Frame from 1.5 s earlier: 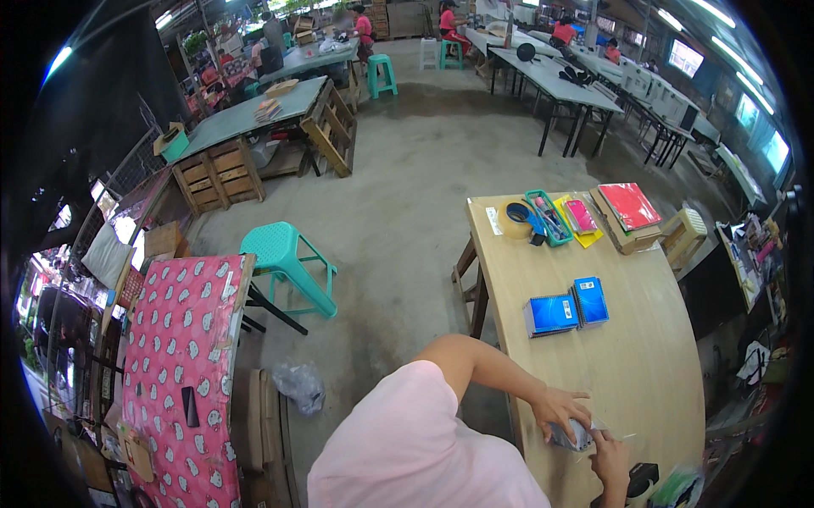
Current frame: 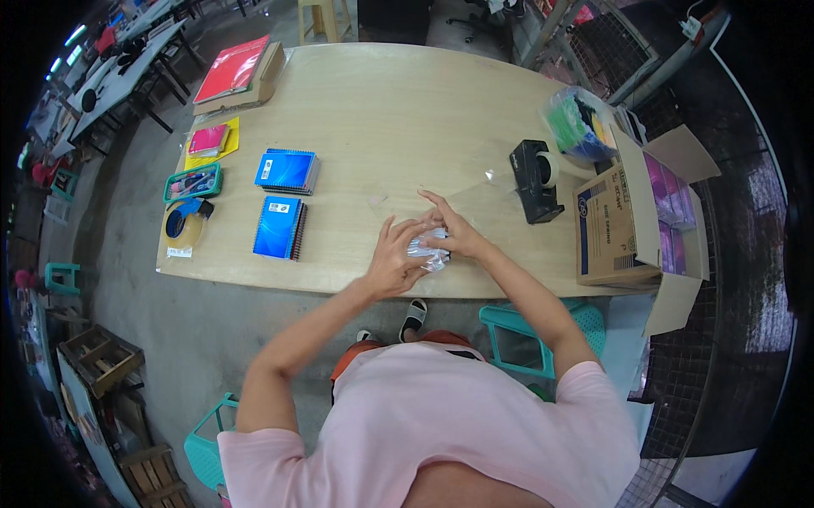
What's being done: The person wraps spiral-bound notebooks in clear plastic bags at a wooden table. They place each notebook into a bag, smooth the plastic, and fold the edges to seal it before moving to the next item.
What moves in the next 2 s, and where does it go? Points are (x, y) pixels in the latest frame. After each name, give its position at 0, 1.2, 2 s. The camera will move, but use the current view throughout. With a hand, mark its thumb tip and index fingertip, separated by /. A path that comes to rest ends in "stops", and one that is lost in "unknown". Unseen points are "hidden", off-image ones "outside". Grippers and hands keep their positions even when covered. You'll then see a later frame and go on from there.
left hand: (426, 275)/(435, 255) (429, 256)/(419, 248) (421, 247)/(404, 222)
right hand: (421, 247)/(418, 197) (427, 243)/(433, 207) (424, 240)/(428, 210)

